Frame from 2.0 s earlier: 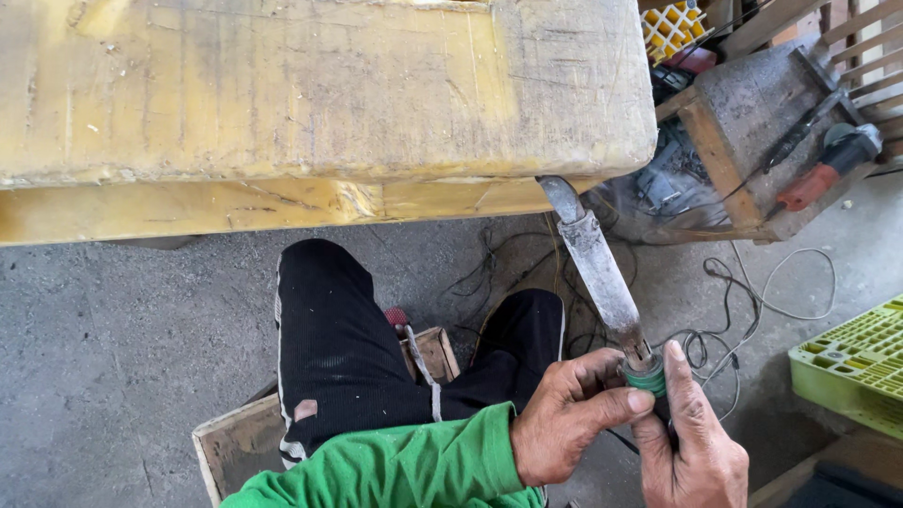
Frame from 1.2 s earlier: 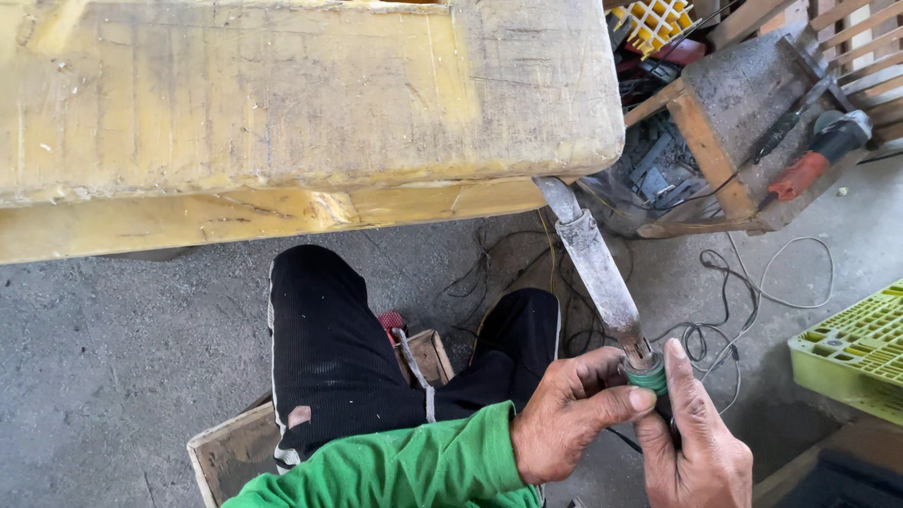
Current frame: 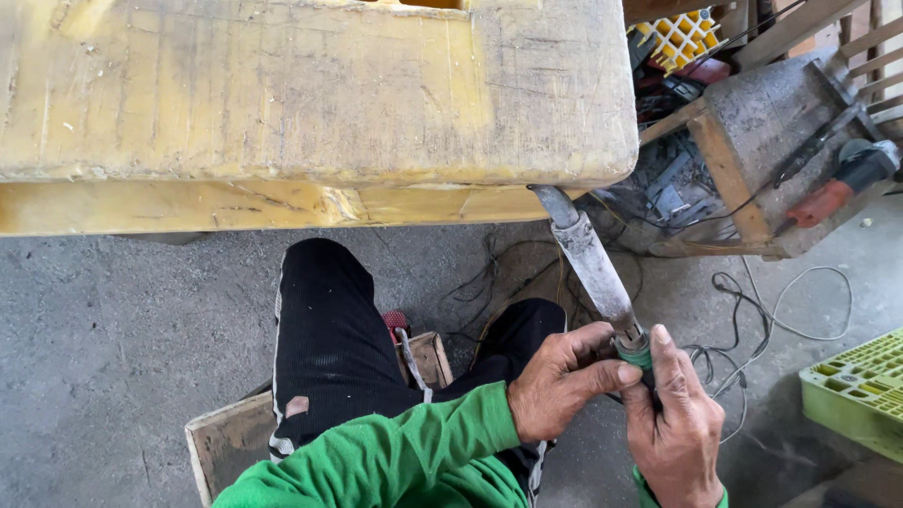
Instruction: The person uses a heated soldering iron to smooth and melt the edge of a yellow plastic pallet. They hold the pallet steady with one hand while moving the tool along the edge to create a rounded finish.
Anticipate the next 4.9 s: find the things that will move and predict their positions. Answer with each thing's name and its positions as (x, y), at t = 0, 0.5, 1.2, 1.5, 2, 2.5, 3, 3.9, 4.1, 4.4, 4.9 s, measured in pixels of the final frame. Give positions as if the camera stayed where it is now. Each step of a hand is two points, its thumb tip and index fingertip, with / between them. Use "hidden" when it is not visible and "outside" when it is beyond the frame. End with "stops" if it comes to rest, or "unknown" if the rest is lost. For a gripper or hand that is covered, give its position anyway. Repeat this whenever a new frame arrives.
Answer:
soldering iron with green handle: (607, 292) (600, 299) (624, 309) (631, 306) (615, 303) (585, 298) (550, 310) (524, 324) (518, 315) (514, 292) (500, 271)
left hand: (633, 370)/(639, 364) (632, 389)/(650, 371) (654, 407)/(671, 404) (657, 409)/(677, 394) (639, 393)/(641, 392) (618, 392)/(617, 386) (582, 412)/(600, 393) (547, 439)/(564, 428) (534, 424)/(556, 406) (529, 383)/(552, 352) (518, 349)/(544, 311)
right hand: (625, 371)/(661, 324) (634, 397)/(662, 336) (653, 420)/(694, 360) (654, 414)/(696, 360) (637, 396)/(673, 350) (616, 393)/(643, 338) (589, 419)/(618, 354) (558, 450)/(583, 387) (554, 432)/(572, 378) (548, 385)/(561, 342) (528, 342)/(543, 309)

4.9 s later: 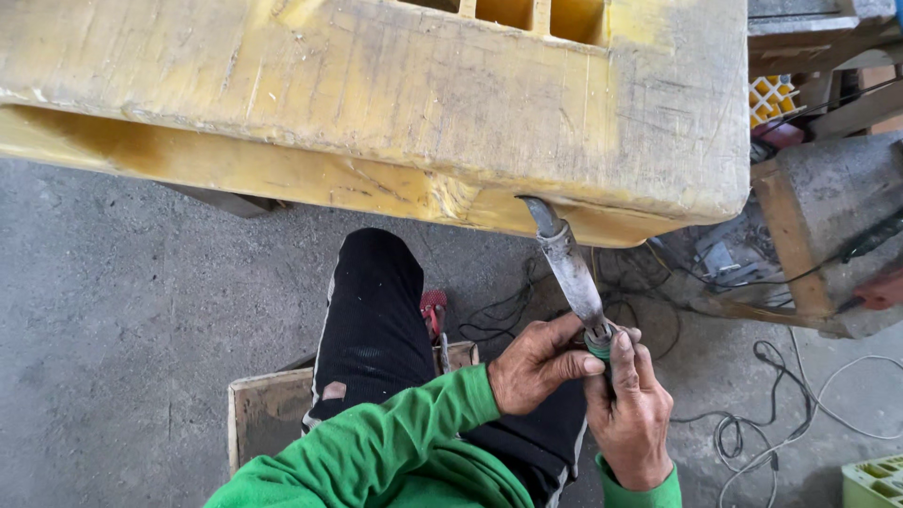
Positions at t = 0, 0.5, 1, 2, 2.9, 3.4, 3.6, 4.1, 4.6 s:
soldering iron with green handle: (580, 291) (577, 298) (597, 327) (621, 332) (618, 332) (618, 306) (619, 306) (613, 310) (610, 301)
left hand: (595, 365)/(618, 334) (595, 382)/(608, 348) (604, 431)/(611, 427) (653, 444)/(662, 431) (638, 435)/(655, 413) (638, 395)/(653, 371) (642, 400)/(648, 383) (631, 399)/(641, 373) (627, 380)/(647, 349)
right hand: (593, 363)/(623, 331) (590, 389)/(624, 347) (602, 456)/(652, 406) (656, 472)/(688, 399) (645, 441)/(674, 394) (647, 403)/(673, 355) (645, 408)/(675, 356) (638, 406)/(666, 368) (637, 388)/(662, 347)

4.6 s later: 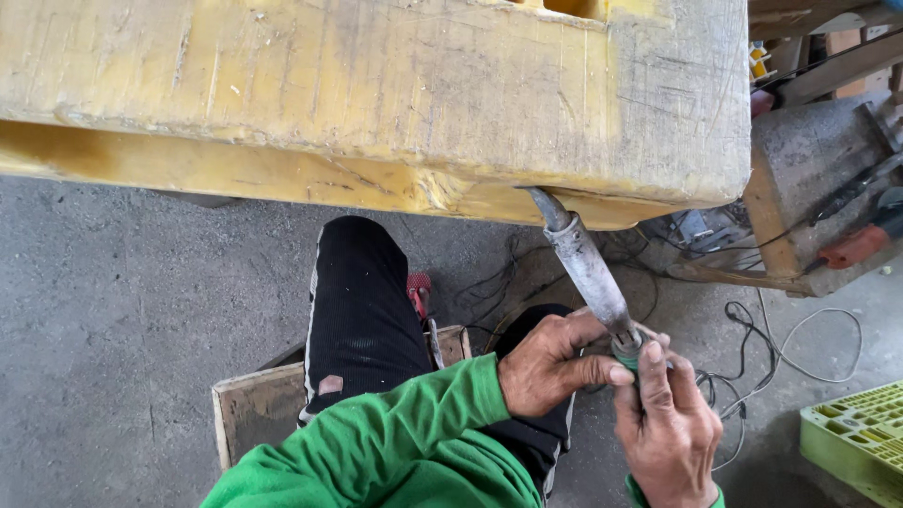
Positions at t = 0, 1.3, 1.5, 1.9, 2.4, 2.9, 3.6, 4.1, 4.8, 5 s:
soldering iron with green handle: (601, 292) (608, 325) (616, 327) (628, 329) (591, 288) (601, 291) (598, 299) (612, 318) (592, 312) (610, 312)
left hand: (623, 377)/(640, 340) (632, 437)/(634, 417) (646, 444)/(644, 426) (649, 442)/(647, 421) (615, 380)/(618, 350) (621, 378)/(635, 343) (616, 399)/(612, 377) (636, 431)/(635, 410) (623, 416)/(604, 392) (639, 418)/(626, 397)
right hand: (628, 376)/(657, 339) (622, 445)/(664, 390) (641, 450)/(679, 392) (637, 445)/(676, 394) (622, 379)/(646, 334) (626, 373)/(658, 335) (620, 396)/(655, 351) (630, 431)/(664, 380) (617, 421)/(644, 366) (637, 424)/(666, 372)

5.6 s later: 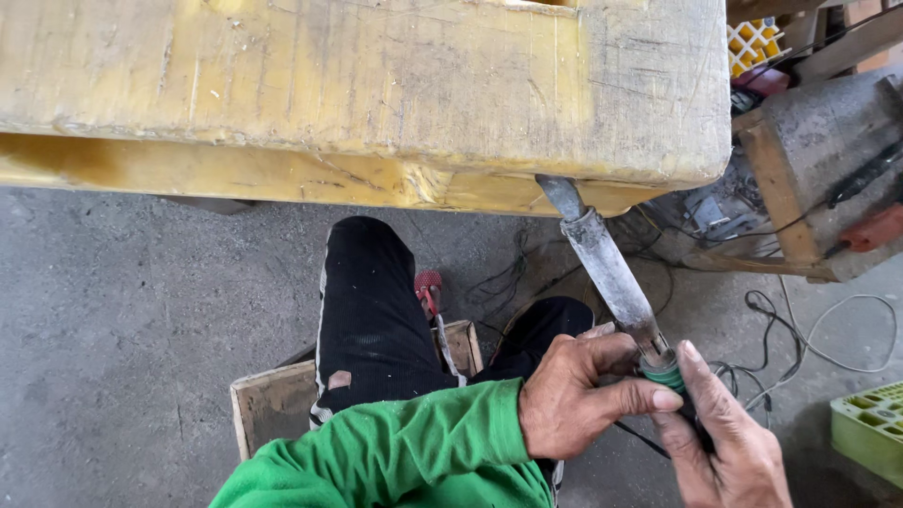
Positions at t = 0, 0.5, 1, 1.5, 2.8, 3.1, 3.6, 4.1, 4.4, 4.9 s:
soldering iron with green handle: (625, 298) (608, 290) (641, 309) (634, 287) (609, 283) (608, 278) (592, 285) (560, 279) (563, 282) (577, 281)
left hand: (672, 399)/(659, 383) (668, 388)/(669, 369) (675, 401)/(658, 373) (666, 373)/(666, 341) (644, 362)/(661, 328) (638, 356)/(655, 317) (624, 380)/(620, 349) (590, 372)/(590, 344) (600, 362)/(611, 324) (606, 364)/(611, 327)
right hand: (666, 411)/(687, 348) (665, 401)/(681, 329) (663, 397)/(695, 349) (660, 370)/(688, 323) (640, 359)/(660, 320) (638, 355)/(663, 312) (616, 382)/(642, 329) (580, 372)/(602, 321) (595, 366)/(616, 319) (602, 365)/(630, 318)

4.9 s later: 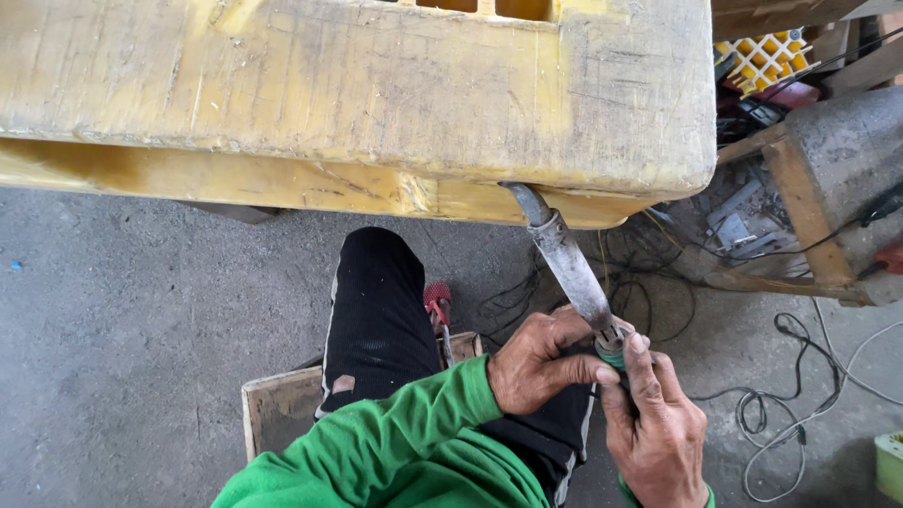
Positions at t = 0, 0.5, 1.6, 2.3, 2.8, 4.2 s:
soldering iron with green handle: (583, 291) (570, 288) (597, 290) (608, 296) (619, 301) (663, 310)
left hand: (609, 376)/(617, 339) (595, 374)/(586, 352) (617, 372)/(624, 335) (628, 384)/(633, 354) (638, 391)/(640, 368) (687, 399)/(674, 379)
right hand: (609, 377)/(635, 330) (587, 378)/(610, 329) (610, 368)/(642, 324) (623, 381)/(658, 337) (632, 389)/(668, 344) (676, 402)/(718, 353)

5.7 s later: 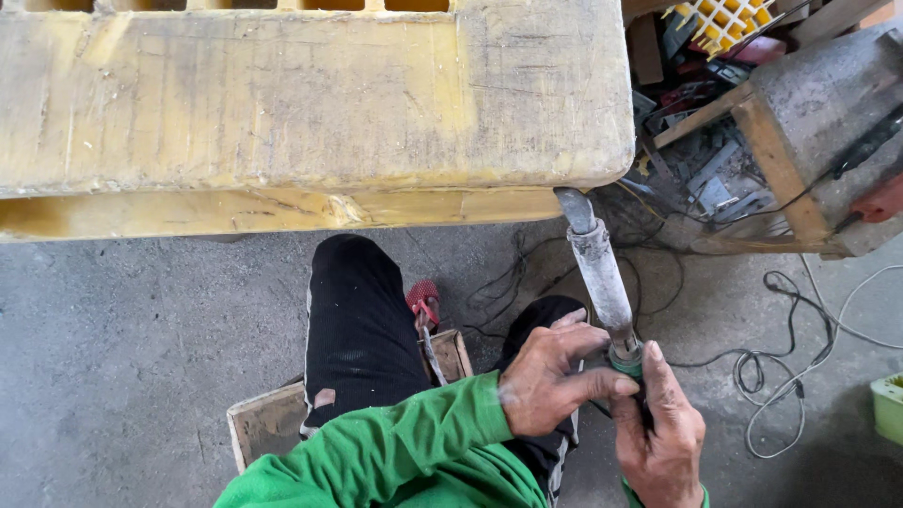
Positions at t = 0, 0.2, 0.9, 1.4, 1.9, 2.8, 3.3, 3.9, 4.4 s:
soldering iron with green handle: (608, 296) (599, 296) (618, 289) (618, 278) (621, 282) (592, 279) (594, 273) (578, 268) (571, 280)
left hand: (625, 392)/(621, 367) (622, 389)/(621, 364) (648, 377)/(663, 351) (642, 354)/(654, 322) (641, 363)/(639, 336) (621, 355)/(623, 326) (621, 343)/(633, 302) (601, 343)/(611, 302) (592, 355)/(587, 322)
right hand: (621, 387)/(653, 345) (612, 389)/(642, 341) (648, 379)/(677, 327) (648, 349)/(674, 311) (638, 355)/(669, 315) (623, 352)/(644, 314) (622, 336)/(644, 303) (613, 333)/(626, 301) (596, 347)/(616, 310)

